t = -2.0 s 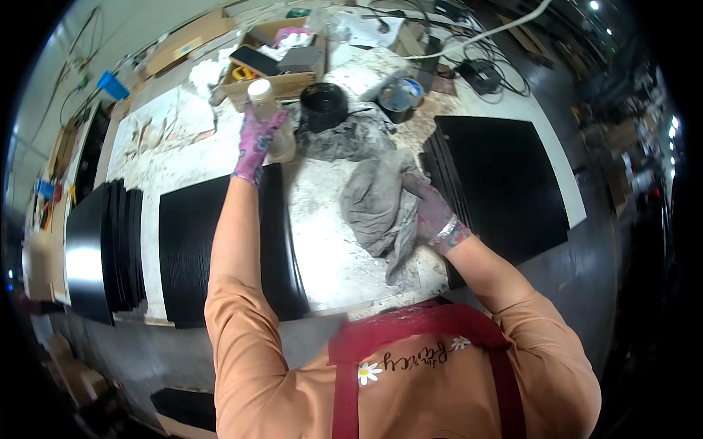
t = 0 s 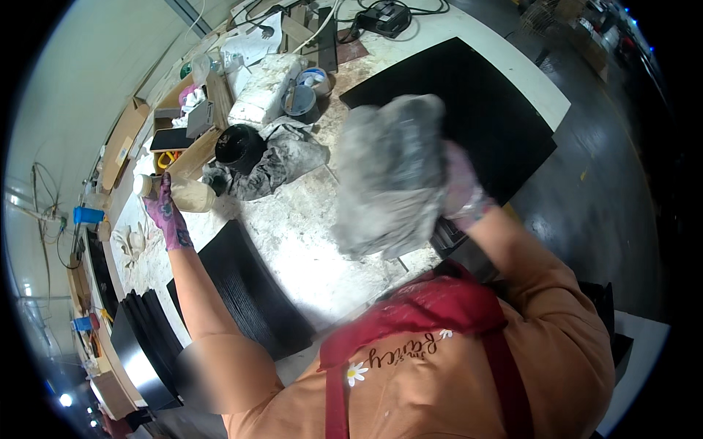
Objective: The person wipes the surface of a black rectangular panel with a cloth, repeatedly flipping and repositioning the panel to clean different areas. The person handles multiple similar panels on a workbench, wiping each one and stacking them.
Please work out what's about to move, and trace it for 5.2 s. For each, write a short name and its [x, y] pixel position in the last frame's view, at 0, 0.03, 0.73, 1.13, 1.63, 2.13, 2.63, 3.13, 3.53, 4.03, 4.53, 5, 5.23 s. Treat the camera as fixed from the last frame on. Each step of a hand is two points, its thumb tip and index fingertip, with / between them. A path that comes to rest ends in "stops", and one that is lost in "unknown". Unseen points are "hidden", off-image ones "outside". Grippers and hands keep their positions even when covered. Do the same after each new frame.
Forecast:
grey cleaning cloth: [389, 176] [409, 170] [564, 136] [549, 108] [378, 86] [385, 67] [352, 86] [456, 50] [445, 45] [501, 95] [529, 123] [542, 144] [576, 176]
black wood-grain panel: [467, 121] [467, 121] [467, 121] [467, 121] [467, 121] [467, 121] [467, 121] [467, 121] [467, 121] [472, 115] [492, 113] [496, 125] [517, 132]
left hand: [169, 173]/[157, 173] [168, 174]/[156, 174] [165, 191]/[157, 185] [269, 183]/[239, 172] [506, 186]/[509, 161] [489, 161]/[485, 131] [492, 169]/[484, 133] [488, 172]/[479, 137] [483, 176]/[474, 141] [430, 87]/[414, 64] [429, 80]/[414, 59] [424, 78]/[407, 60] [415, 85]/[413, 64]
right hand: [434, 143]/[408, 136] [457, 142]/[435, 132] [590, 133]/[594, 120] [572, 79]/[559, 67] [368, 137]/[353, 132] [339, 110]/[332, 110] [358, 87]/[352, 79] [406, 62]/[402, 57] [445, 40]/[445, 39] [505, 98]/[493, 82] [531, 130]/[523, 117] [545, 154]/[539, 137] [577, 179]/[576, 160]

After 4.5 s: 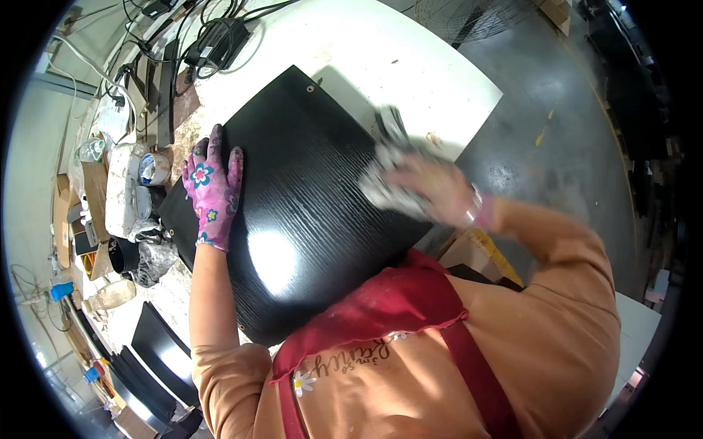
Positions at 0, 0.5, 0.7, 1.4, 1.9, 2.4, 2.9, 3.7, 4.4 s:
grey cleaning cloth: [387, 178] [410, 207] [459, 261] [379, 287] [325, 366] [392, 226] [363, 232] [360, 250] [290, 202]
black wood-grain panel: [302, 198] [303, 215] [305, 249] [252, 346] [252, 346] [250, 264] [255, 249] [250, 246] [250, 255]
left hand: [234, 153]/[214, 129] [233, 147]/[213, 127] [213, 176]/[202, 151] [225, 215]/[211, 187] [200, 235]/[169, 212] [236, 282]/[214, 261] [231, 280]/[215, 261] [233, 280]/[217, 263] [237, 278]/[216, 261]
right hand: [391, 188]/[376, 170] [416, 220]/[403, 198] [461, 263]/[462, 239] [366, 283]/[366, 267] [319, 354]/[306, 331] [325, 162]/[336, 144] [273, 180]/[262, 164] [281, 211]/[278, 198] [193, 186]/[196, 178]

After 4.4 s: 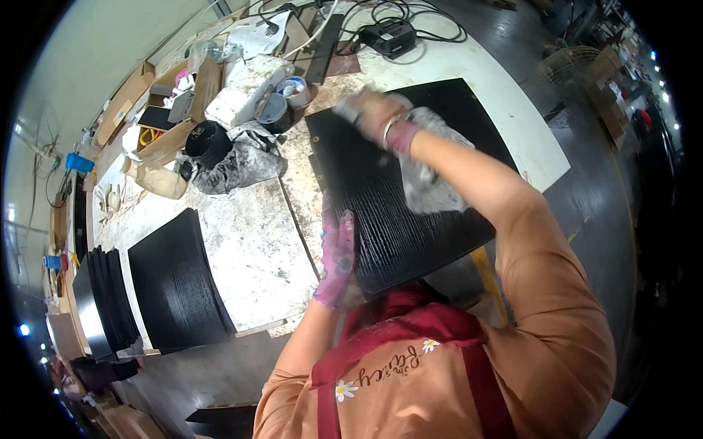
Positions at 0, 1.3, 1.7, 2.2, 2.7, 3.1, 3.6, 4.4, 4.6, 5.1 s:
grey cleaning cloth: [426, 170] [472, 203] [517, 222] [505, 183] [501, 188] [530, 187] [516, 189] [501, 154] [531, 206] [523, 181]
black wood-grain panel: [406, 181] [413, 183] [408, 171] [390, 172] [386, 173] [407, 177] [411, 184] [413, 182] [412, 183] [432, 171]
left hand: [347, 215]/[327, 193] [338, 137]/[335, 115] [326, 124]/[289, 105] [291, 120]/[290, 119] [293, 120]/[287, 120] [345, 102]/[338, 81] [389, 97]/[371, 82] [389, 97]/[373, 84] [391, 98]/[372, 85] [389, 83]/[362, 80]
right hand: [349, 117]/[348, 115] [403, 156]/[402, 141] [512, 169]/[512, 156] [517, 190]/[509, 174] [516, 185]/[509, 175] [534, 184]/[529, 170] [526, 184]/[523, 177] [512, 164]/[508, 156] [533, 196]/[530, 194] [527, 175]/[516, 161]

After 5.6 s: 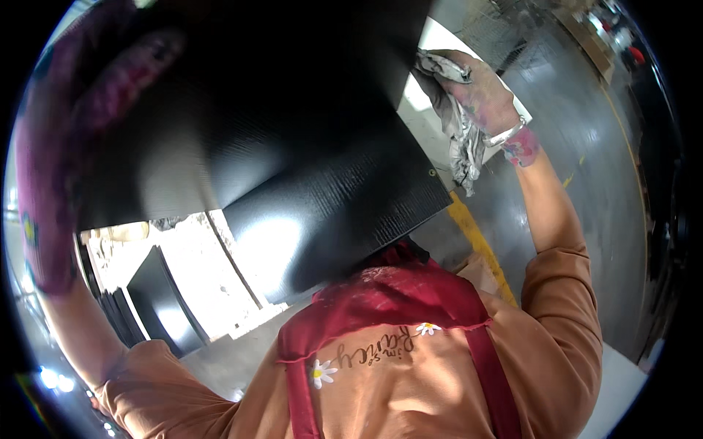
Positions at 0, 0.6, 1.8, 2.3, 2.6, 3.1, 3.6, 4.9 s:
grey cleaning cloth: [456, 121] [471, 110] [269, 132] [299, 111] [361, 78] [368, 91] [394, 73] [334, 72]
black wood-grain panel: [253, 99] [319, 177] [304, 190] [305, 192] [317, 190] [336, 188] [346, 176] [330, 180]
left hand: [120, 67]/[122, 25] [385, 255]/[400, 224] [366, 246]/[353, 203] [304, 198]/[291, 161] unknown
right hand: [447, 85]/[441, 57] [458, 70]/[462, 53] [220, 183]/[218, 169] [238, 142]/[238, 128] [293, 91]/[305, 82] [311, 115]/[307, 103] [334, 94]/[324, 84] [342, 80]/[339, 76]

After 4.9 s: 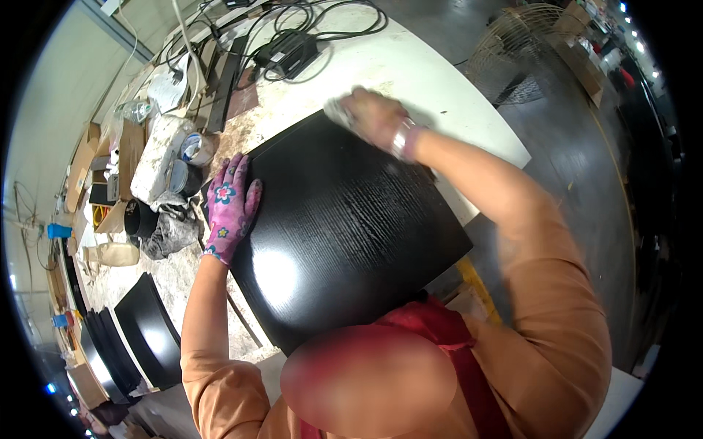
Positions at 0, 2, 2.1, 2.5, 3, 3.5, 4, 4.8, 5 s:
grey cleaning cloth: [343, 112] [373, 325] [400, 312] [340, 268] [479, 195] [411, 170] [384, 129] [468, 161] [463, 193]
black wood-grain panel: [335, 225] [340, 239] [340, 239] [340, 239] [337, 233] [329, 230] [324, 229] [295, 208] [249, 228]
left hand: [258, 180]/[247, 154] [285, 209]/[285, 176] [286, 208]/[286, 176] [275, 201]/[277, 173] [230, 224]/[214, 201] [288, 344]/[272, 335] [277, 338]/[275, 338] [277, 366]/[251, 326] [235, 375]/[217, 349]
right hand: [351, 122]/[347, 117] [398, 303]/[397, 288] [428, 288]/[434, 270] [279, 313]/[277, 297] [471, 161]/[475, 147] [421, 181]/[407, 153] [327, 143]/[326, 135] [453, 136]/[430, 136] [440, 147]/[410, 147]

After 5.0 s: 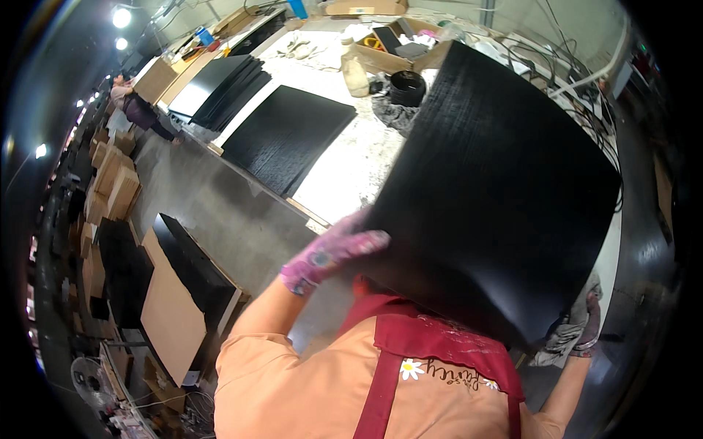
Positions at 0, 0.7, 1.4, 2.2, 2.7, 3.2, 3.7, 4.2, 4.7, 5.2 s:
grey cleaning cloth: [569, 329] [366, 217] [391, 218] [390, 222] [354, 112] [328, 106] [328, 104] [351, 123] [341, 185] [540, 222]
black wood-grain panel: [494, 198] [292, 151] [297, 136] stops
left hand: [384, 237]/[374, 208] [232, 151]/[232, 147] [327, 102]/[315, 100] [322, 109]/[318, 103] [290, 124]/[288, 110] [294, 122]/[291, 108] [295, 123]/[292, 108] [294, 124]/[291, 108] [291, 120]/[290, 107] [448, 312]/[479, 307]
right hand: [592, 293]/[577, 278] [344, 176]/[341, 177] [397, 199]/[404, 191] [402, 198]/[403, 198] [347, 106]/[345, 96] [332, 105]/[330, 104] [332, 100]/[328, 97] [321, 125]/[319, 126] [273, 187]/[273, 177] [549, 213]/[556, 192]

